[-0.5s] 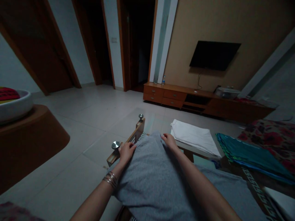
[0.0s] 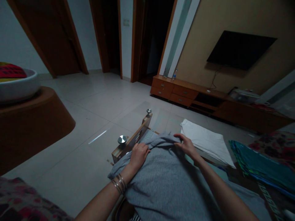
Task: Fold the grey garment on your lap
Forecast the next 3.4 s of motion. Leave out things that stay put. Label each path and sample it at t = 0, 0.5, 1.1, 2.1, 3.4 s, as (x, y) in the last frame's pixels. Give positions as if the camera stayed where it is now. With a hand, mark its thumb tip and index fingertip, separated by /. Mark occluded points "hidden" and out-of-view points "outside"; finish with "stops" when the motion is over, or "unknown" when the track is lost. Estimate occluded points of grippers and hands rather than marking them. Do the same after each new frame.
grey T-shirt: (173, 187) (179, 187) (176, 181) (176, 180) (186, 196)
left hand: (150, 151)/(148, 151) (147, 145)/(146, 145) (147, 146)/(147, 147) (149, 147)/(147, 146) (150, 142)/(144, 142)
right hand: (175, 143)/(174, 136) (184, 138)/(182, 138) (168, 128)/(167, 131) (171, 125)/(172, 126) (187, 149)/(188, 149)

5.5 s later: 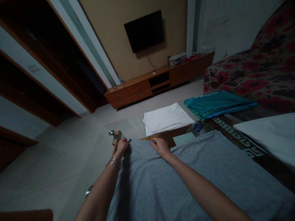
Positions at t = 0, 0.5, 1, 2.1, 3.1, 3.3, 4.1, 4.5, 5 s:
grey T-shirt: (177, 184) (179, 182) (174, 180) (176, 179) (174, 174) (171, 170) (170, 174) (173, 183) (171, 194)
right hand: (152, 143)/(151, 142) (153, 144)/(152, 142) (186, 133)/(182, 133) (216, 129)/(215, 129) (208, 124)/(210, 125) (205, 122)/(209, 120) (236, 148)/(233, 141) (261, 177)/(264, 171) (275, 183)/(276, 172)

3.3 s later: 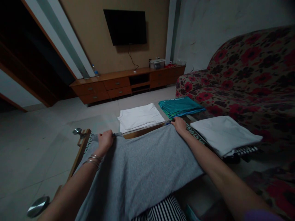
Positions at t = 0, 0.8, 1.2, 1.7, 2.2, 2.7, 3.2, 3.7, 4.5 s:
grey T-shirt: (141, 166) (139, 169) (141, 176) (138, 187) (139, 189) (122, 187) (123, 175) (126, 177) (132, 182)
left hand: (114, 136)/(113, 135) (98, 164)/(95, 157) outside outside outside outside (44, 198)/(46, 192) (77, 176)/(79, 165) (74, 177)/(79, 167)
right hand: (172, 122)/(174, 120) (189, 142)/(188, 137) (201, 160)/(204, 157) (208, 163)/(209, 156) (137, 154)/(135, 150) (98, 147)/(100, 142) (98, 134)/(100, 130) (88, 137)/(83, 130) (123, 149)/(116, 146)

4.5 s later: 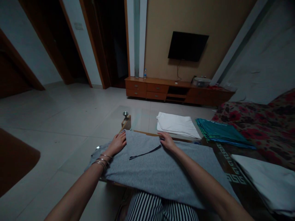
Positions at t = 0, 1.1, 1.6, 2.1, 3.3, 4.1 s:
grey T-shirt: (164, 169) hidden (169, 162) (169, 163) (168, 160) (168, 158)

